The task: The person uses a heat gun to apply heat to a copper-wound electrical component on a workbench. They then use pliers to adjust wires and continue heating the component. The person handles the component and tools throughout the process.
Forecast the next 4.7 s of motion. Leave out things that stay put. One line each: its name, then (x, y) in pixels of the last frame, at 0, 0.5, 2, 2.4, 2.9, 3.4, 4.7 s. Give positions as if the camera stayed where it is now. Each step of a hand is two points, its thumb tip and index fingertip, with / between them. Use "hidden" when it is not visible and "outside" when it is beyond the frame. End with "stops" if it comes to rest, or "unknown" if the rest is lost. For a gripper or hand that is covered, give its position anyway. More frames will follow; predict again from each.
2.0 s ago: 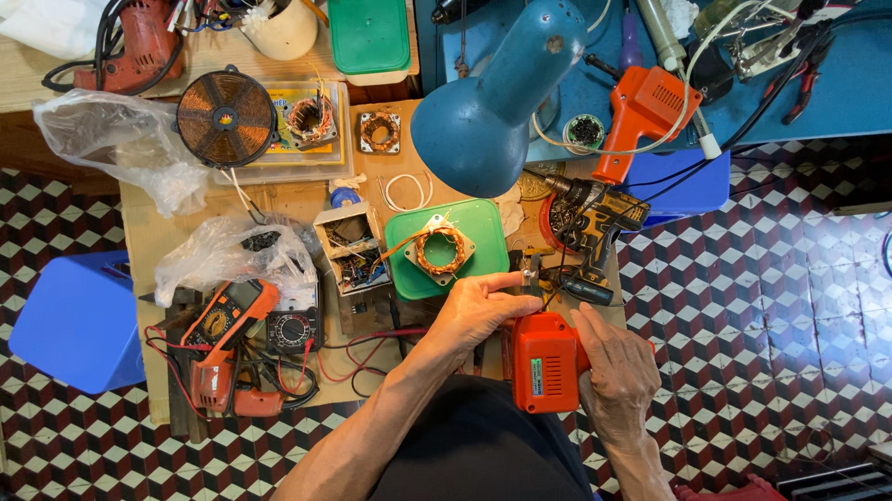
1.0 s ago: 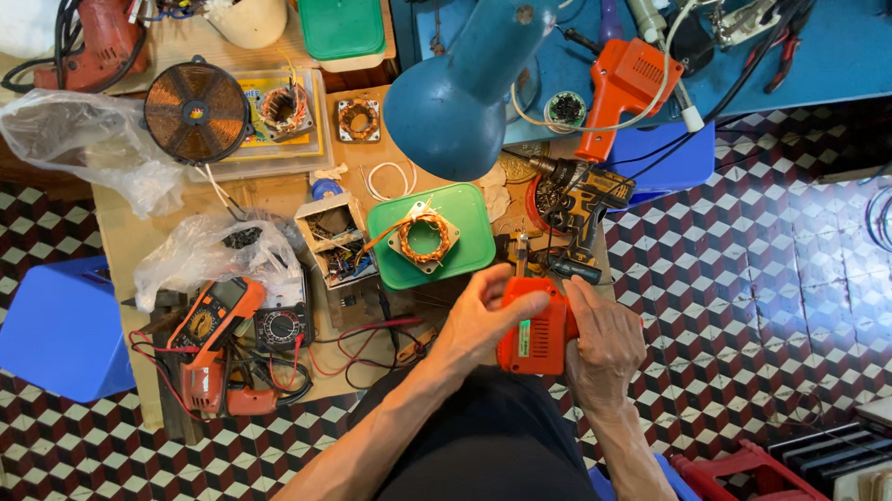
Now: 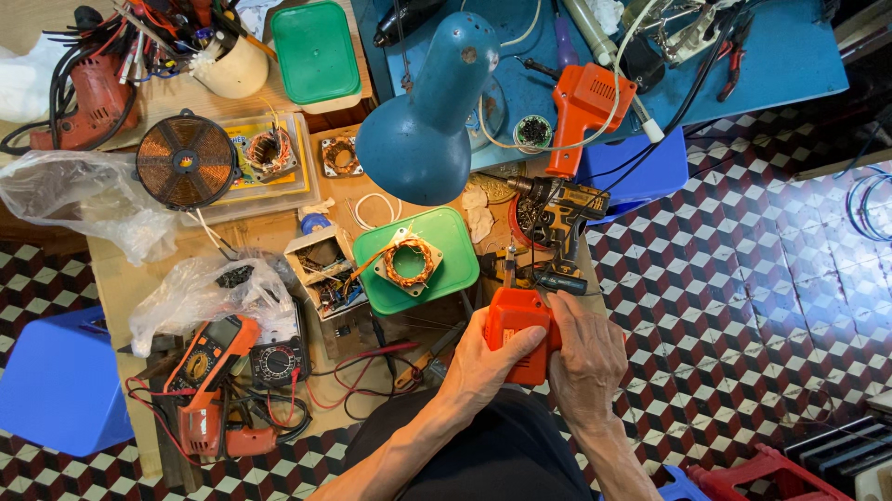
orange soldering gun with shiny label: (521, 334) (519, 334) (494, 327) (492, 330) (494, 330) (516, 315) (499, 309)
left hand: (533, 331)/(515, 311) (531, 331)/(512, 310) (506, 341)/(483, 312) (502, 345)/(482, 315) (477, 301)/(493, 305) (491, 277)/(519, 277) (455, 270)/(500, 277)
right hand: (569, 330)/(557, 298) (571, 333)/(555, 298) (536, 320)/(518, 285) (534, 322)/(518, 288) (530, 321)/(519, 288) (506, 275)/(543, 235) (545, 350)/(546, 292)

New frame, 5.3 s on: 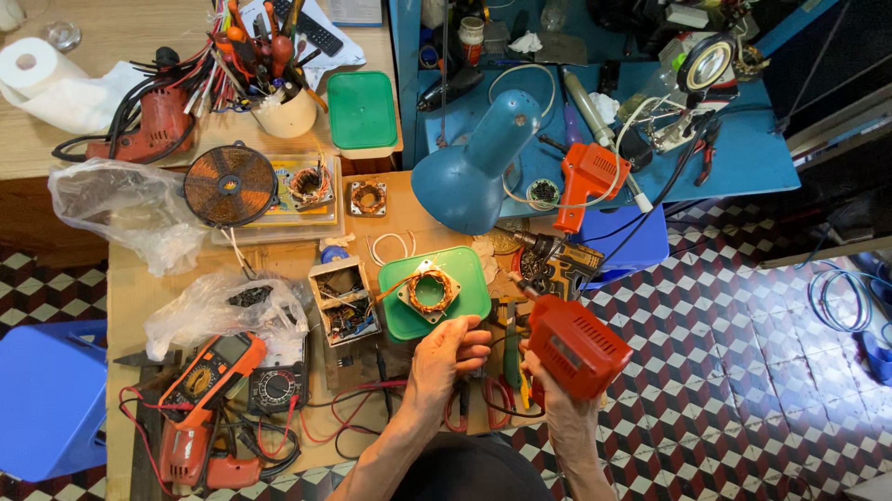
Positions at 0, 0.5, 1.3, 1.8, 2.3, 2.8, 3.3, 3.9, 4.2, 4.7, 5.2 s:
orange soldering gun with shiny label: (574, 348) (637, 320) (678, 338) (639, 323) (577, 320) (582, 321) (558, 319) (558, 327) stops
small round tin of flux and solder bits: (542, 193) (542, 193) (548, 195) (520, 283) (426, 292) (462, 268) (453, 268) stops
left hand: (460, 319)/(481, 322) (538, 292)/(528, 272) (553, 214)/(533, 177) (535, 298)/(509, 269) (448, 316)/(412, 282) (465, 286)/(453, 252) (449, 277)/(450, 267) (462, 273)/(473, 280) (445, 288)/(453, 284) (476, 290)/(482, 286) (490, 287)/(497, 285)
right hand: (530, 368)/(531, 352) (591, 326)/(588, 322) (633, 337)/(644, 321) (597, 333)/(591, 319) (543, 337)/(541, 321) (545, 337)/(542, 324) (526, 339)/(520, 325) (527, 348)/(519, 335) stops

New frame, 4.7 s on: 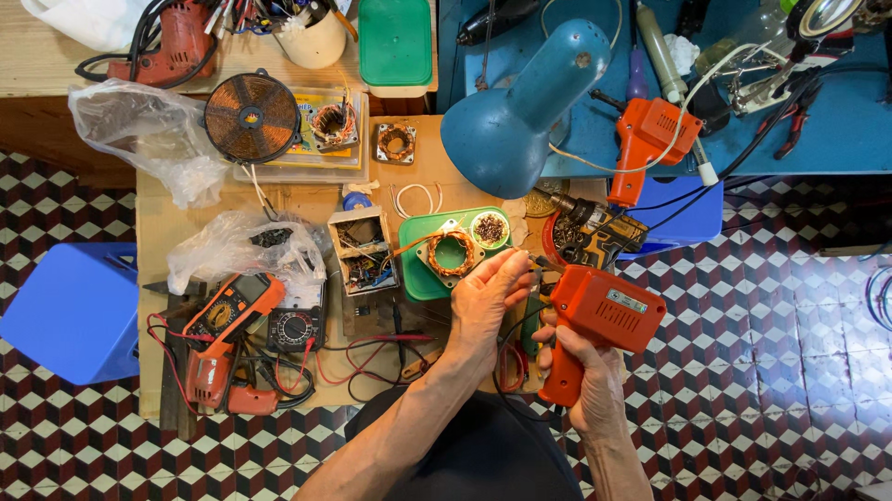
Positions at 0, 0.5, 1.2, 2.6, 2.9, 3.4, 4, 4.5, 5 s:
orange soldering gun with shiny label: (602, 313) (604, 314) (601, 311) (581, 271) (581, 271) (581, 274) (590, 276) (590, 276) (601, 294)
left hand: (516, 259)/(522, 253) (533, 259)/(540, 254) (548, 266)/(544, 252) (522, 289)/(488, 237) (521, 290)/(486, 238) stops
right hand: (565, 332)/(556, 315) (563, 333)/(553, 315) (561, 332)/(552, 315) (543, 289)/(542, 281) (542, 288)/(540, 281) (542, 293)/(542, 286) (551, 293)/(553, 284) (550, 293)/(549, 285) (545, 319)/(545, 311)

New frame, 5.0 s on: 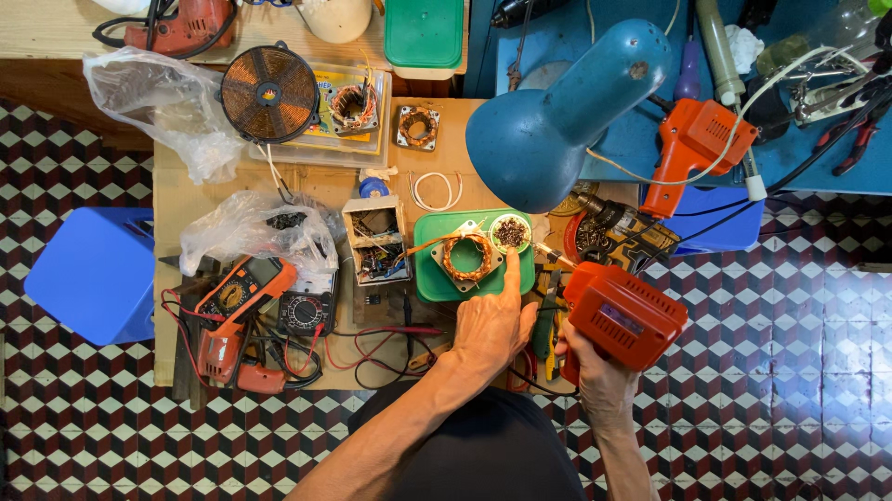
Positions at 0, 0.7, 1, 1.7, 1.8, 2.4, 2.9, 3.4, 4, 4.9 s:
orange soldering gun with shiny label: (622, 315) (629, 325) (625, 322) (565, 396) (561, 400) (550, 414) (534, 417) (509, 427) (479, 387) (321, 456)
left hand: (533, 309)/(502, 249) (531, 308)/(500, 247) (531, 312)/(501, 249) (518, 310)/(543, 310) (526, 318)/(546, 320) (527, 339)/(542, 347) (511, 317)/(526, 334) (498, 339)/(512, 339) (511, 452)/(496, 396) (392, 425)/(356, 383)
right hand: (560, 335)/(560, 326) (563, 342)/(563, 330) (564, 340)/(569, 324) (553, 393)/(570, 382) (552, 398)/(569, 386) (544, 401)/(560, 384) (540, 401)/(564, 378) (549, 417)/(555, 387) (466, 413)/(520, 384) (514, 388)/(523, 371)

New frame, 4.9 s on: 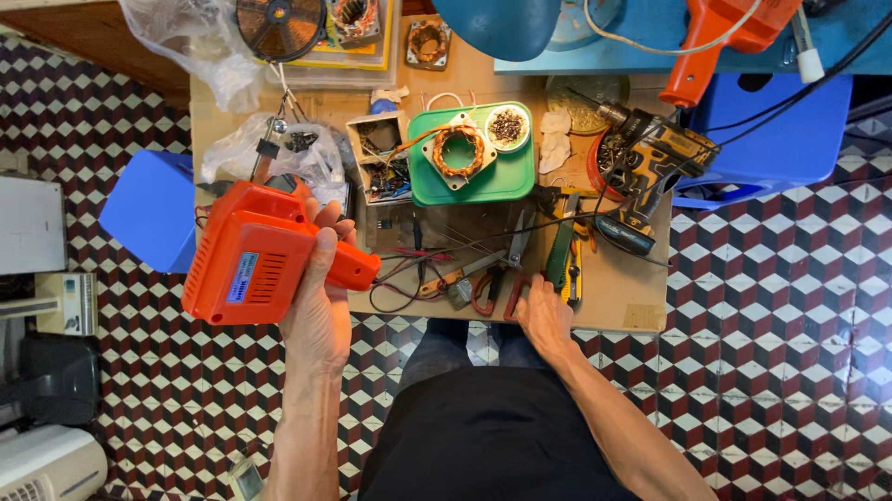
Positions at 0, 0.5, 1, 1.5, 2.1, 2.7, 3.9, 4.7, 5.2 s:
orange soldering gun with shiny label: (258, 257) (285, 236) (477, 204) (512, 183) (520, 229) (501, 213) (452, 170) (467, 199) (474, 202)
red and black needle-nose pliers: outside outside outside outside outside (715, 156) (554, 107) (558, 107) (561, 107)
left hand: (329, 240)/(305, 207) (355, 236)/(353, 201) (511, 241)/(523, 216) (558, 219)/(558, 212) (575, 242)/(559, 234) (558, 209)/(547, 195) (503, 158)/(506, 163) (516, 209)/(505, 192) (518, 208)/(512, 196)
right hand: (522, 301)/(534, 286) (461, 301)/(468, 283) (601, 262)/(573, 256) (858, 153)/(813, 171) outside (739, 141)/(691, 145) (542, 120)/(559, 149) (546, 119)/(543, 134) (549, 120)/(552, 140)

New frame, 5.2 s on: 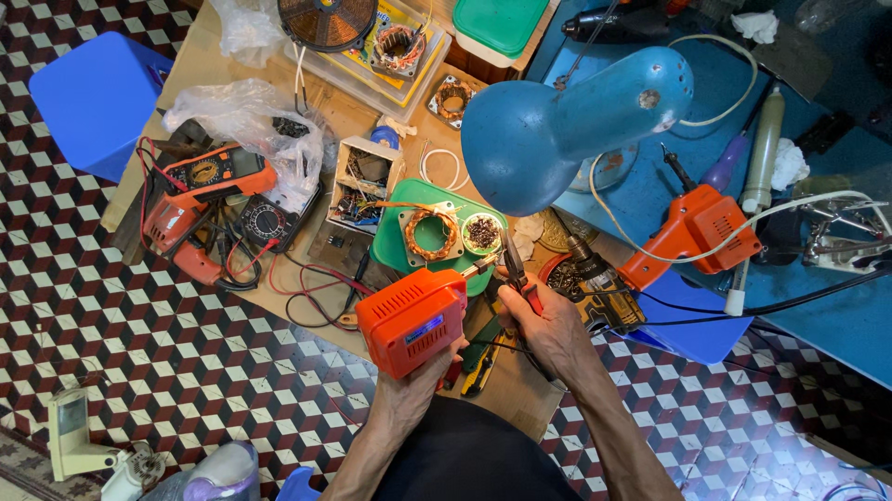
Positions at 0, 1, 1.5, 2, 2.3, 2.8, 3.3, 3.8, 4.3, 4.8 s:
orange soldering gun with shiny label: (414, 321) (407, 318) (405, 324) (398, 334) (410, 346) (420, 359) (421, 359) (424, 363) (425, 364) (413, 344)
red and black needle-nose pliers: (521, 283) (516, 284) (518, 285) (512, 292) (521, 304) (528, 308) (530, 310) stops
left hand: (448, 350)/(450, 329) (450, 343)/(455, 317) (450, 346)/(459, 330) (444, 358)/(453, 342) (443, 365)/(442, 339) (440, 370)/(432, 317) (429, 364)/(424, 311) (429, 364)/(426, 313) (427, 361)/(425, 311) (438, 369)/(438, 328)
right hand: (506, 289)/(504, 299) (501, 288)/(503, 307) (499, 293)/(508, 308) (498, 298)/(508, 317) (504, 309)/(514, 337) (516, 318)/(532, 356) (518, 321)/(531, 358) (518, 323)/(532, 356) (519, 326)/(527, 346) (514, 323)/(521, 335)

